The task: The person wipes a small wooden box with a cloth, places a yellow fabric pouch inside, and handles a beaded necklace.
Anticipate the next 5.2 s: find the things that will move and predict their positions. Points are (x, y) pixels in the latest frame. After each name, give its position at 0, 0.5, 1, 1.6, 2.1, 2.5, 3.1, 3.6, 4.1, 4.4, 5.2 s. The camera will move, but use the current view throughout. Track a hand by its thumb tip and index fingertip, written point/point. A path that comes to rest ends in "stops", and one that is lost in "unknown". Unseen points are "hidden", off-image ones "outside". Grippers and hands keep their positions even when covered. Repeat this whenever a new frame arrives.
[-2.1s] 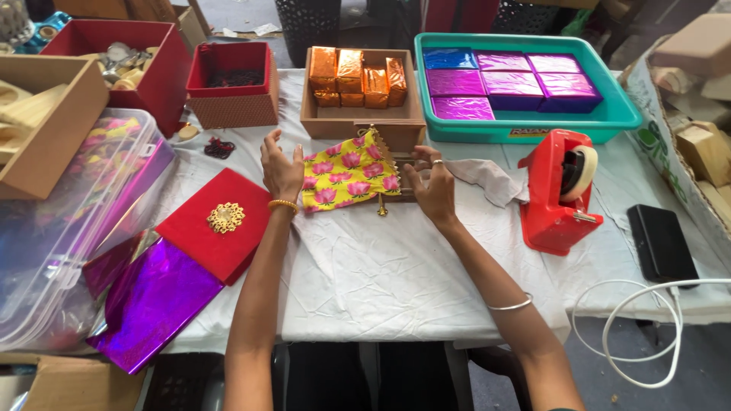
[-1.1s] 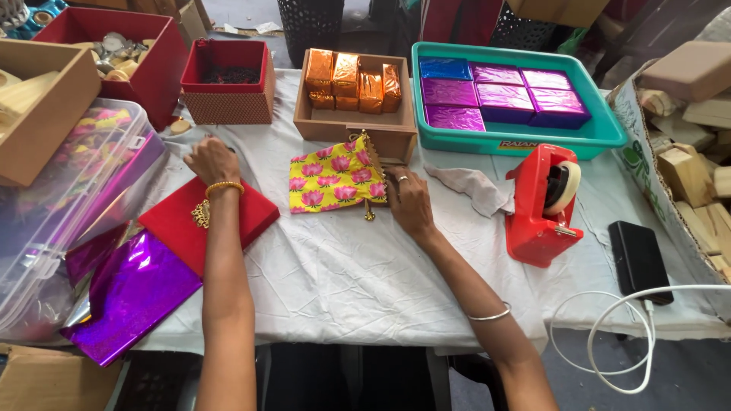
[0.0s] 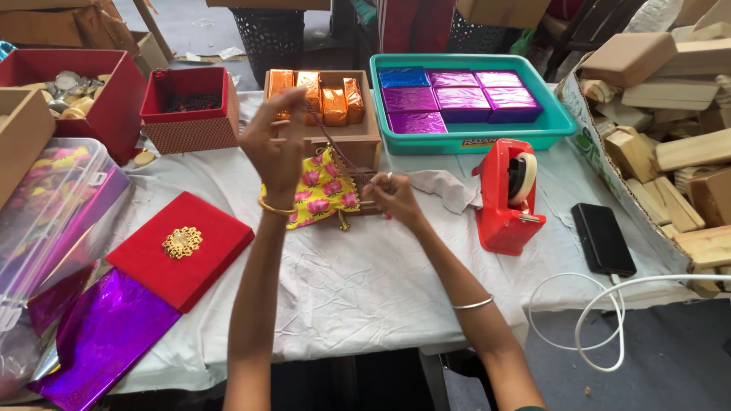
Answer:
white wiping cloth: (447, 187) (447, 187) (447, 187) (447, 187) (447, 187) (447, 187) (447, 187) (447, 187) (447, 187) (466, 189) (362, 159)
dark red beaded necklace with red tassel: (337, 151) (374, 186) (368, 184) (367, 188) (367, 176) (356, 170) (359, 156) (369, 160) (332, 149) (338, 164) (347, 157)
dark beaded necklace with red bead: hidden (375, 217) (371, 215) (372, 215) (366, 211) (362, 216) (354, 222) (364, 214) (388, 226) stops
left hand: (302, 99)/(299, 90) (373, 180)/(364, 153) (373, 183)/(362, 170) (362, 163)/(358, 162) (359, 146)/(362, 149) (344, 128)/(361, 135) (362, 151)/(371, 128) (346, 139)/(362, 133) (329, 123)/(347, 128) (341, 129)/(360, 134) (364, 174)/(363, 170)
right hand: (370, 184)/(368, 189) (384, 173)/(379, 177) (382, 173)/(378, 173) (387, 170)/(379, 172) (381, 172)/(374, 176) (369, 186)/(363, 199) (357, 198)/(352, 194) (398, 165)/(394, 174) (380, 185)/(386, 193) (414, 172)/(424, 160) (371, 180)/(370, 163)

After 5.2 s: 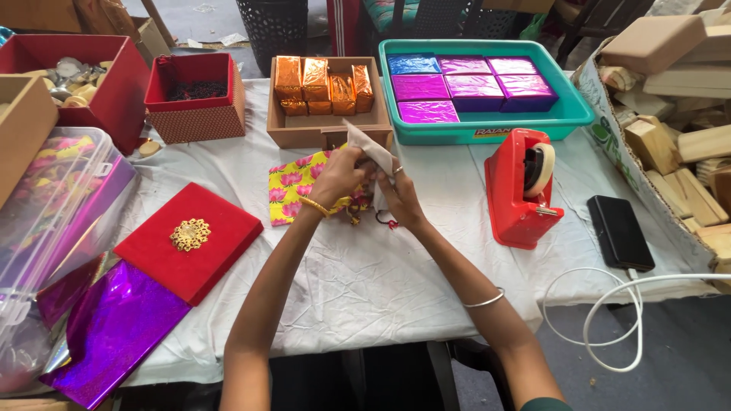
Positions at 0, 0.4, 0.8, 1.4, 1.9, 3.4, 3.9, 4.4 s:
white wiping cloth: (371, 150) (387, 158) (367, 121) (380, 148) (383, 143) stops
dark red beaded necklace with red tassel: (355, 148) (358, 146) (352, 150) (345, 155) (382, 164) (370, 150) (344, 130) (383, 175)
left hand: (371, 166)/(370, 162) (350, 137)/(348, 138) (354, 136)/(353, 129) (348, 137)/(343, 128) (364, 145)/(369, 131) (368, 157)/(367, 150) (305, 112)/(304, 109) (370, 150)/(371, 133)
right hand: (379, 172)/(378, 155) (393, 153)/(392, 148) (386, 118)/(377, 119) (376, 144)/(372, 142) (378, 141)/(374, 133) (375, 137)/(371, 123) (381, 139)/(371, 137) (379, 135)/(375, 116)

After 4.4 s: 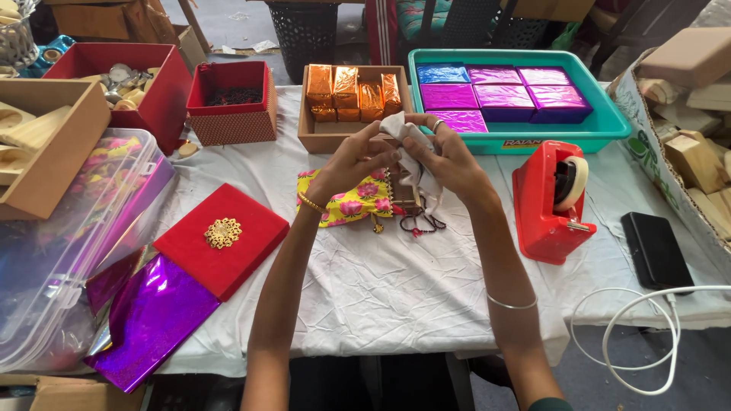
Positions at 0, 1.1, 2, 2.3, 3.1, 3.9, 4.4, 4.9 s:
dark red beaded necklace with red tassel: (408, 180) (404, 167) (402, 159) (377, 136) (400, 163) (416, 197) (366, 128) (398, 169)
left hand: (396, 155)/(397, 138) (386, 162)/(389, 150) (388, 161)/(390, 137) (354, 123)/(352, 115) (387, 155)/(389, 140) (393, 161)/(394, 129) (342, 121)/(340, 116) (393, 167)/(392, 141)

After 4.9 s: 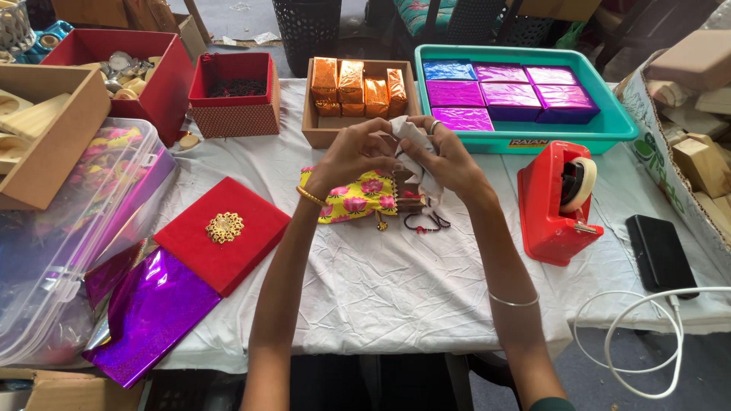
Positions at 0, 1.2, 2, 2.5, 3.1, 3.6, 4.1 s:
white wiping cloth: (413, 148) (421, 139) (398, 139) (412, 139) (400, 139) (397, 161) (402, 163)
dark red beaded necklace with red tassel: (402, 166) (373, 119) (377, 121) (379, 123) hidden hidden (412, 189)
left hand: (397, 164)/(396, 138) (343, 111)/(343, 105) (383, 146)/(380, 124) (370, 132)/(369, 118) (368, 126)/(361, 116) (384, 130)/(394, 123) (389, 140)/(405, 129)
right hand: (405, 142)/(405, 124) (423, 132)/(419, 121) (394, 149)/(392, 139) (413, 139)/(409, 132) (405, 144)/(399, 142) (399, 148)/(394, 145) (406, 144)/(399, 144)

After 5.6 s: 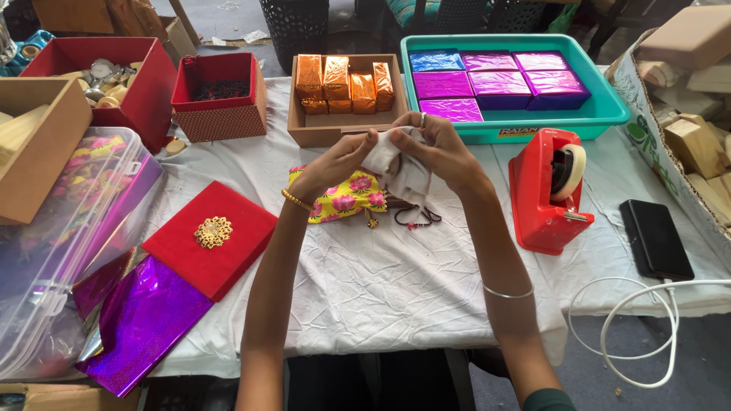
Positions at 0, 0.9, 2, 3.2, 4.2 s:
white wiping cloth: (397, 163) (402, 147) (398, 152) (406, 158) (392, 163)
dark red beaded necklace with red tassel: (392, 185) hidden (412, 181) (400, 198) (417, 207)
left hand: (374, 136)/(383, 158) (355, 385)/(414, 347) outside (384, 141)/(390, 121) (381, 148)/(393, 154)
right hand: (395, 133)/(390, 134) (403, 134)/(411, 131) (395, 142)/(405, 136) (406, 136)/(399, 138) (395, 141)/(386, 141)

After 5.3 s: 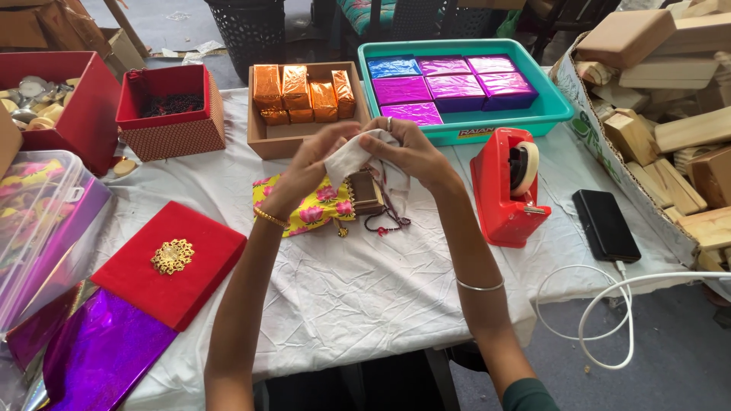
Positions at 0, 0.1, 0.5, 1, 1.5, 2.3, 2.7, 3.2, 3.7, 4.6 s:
white wiping cloth: (363, 156) (367, 160) (370, 152) (389, 138) (312, 136) (343, 134) (313, 141) (333, 142) (335, 148) (352, 141)
dark red beaded necklace with red tassel: (382, 187) (390, 205) (335, 141) (366, 167) (334, 187) (292, 129) (321, 158) (355, 193) (302, 135) (296, 125)
left hand: (347, 148)/(354, 126) (354, 166)/(366, 146) (319, 129)/(333, 145) (316, 126)/(324, 148) (334, 157)/(328, 136) (277, 110)/(279, 105) (314, 145)/(314, 137) (303, 127)/(303, 117) (300, 120)/(298, 112) (274, 108)/(270, 99)
right hand: (365, 141)/(362, 142) (365, 141)/(362, 143) (375, 134)/(370, 136) (393, 112)/(395, 113) (332, 141)/(316, 118) (358, 137)/(353, 137) (354, 124)/(333, 120) (338, 149)/(331, 161) (344, 149)/(339, 157) (357, 143)/(354, 149)

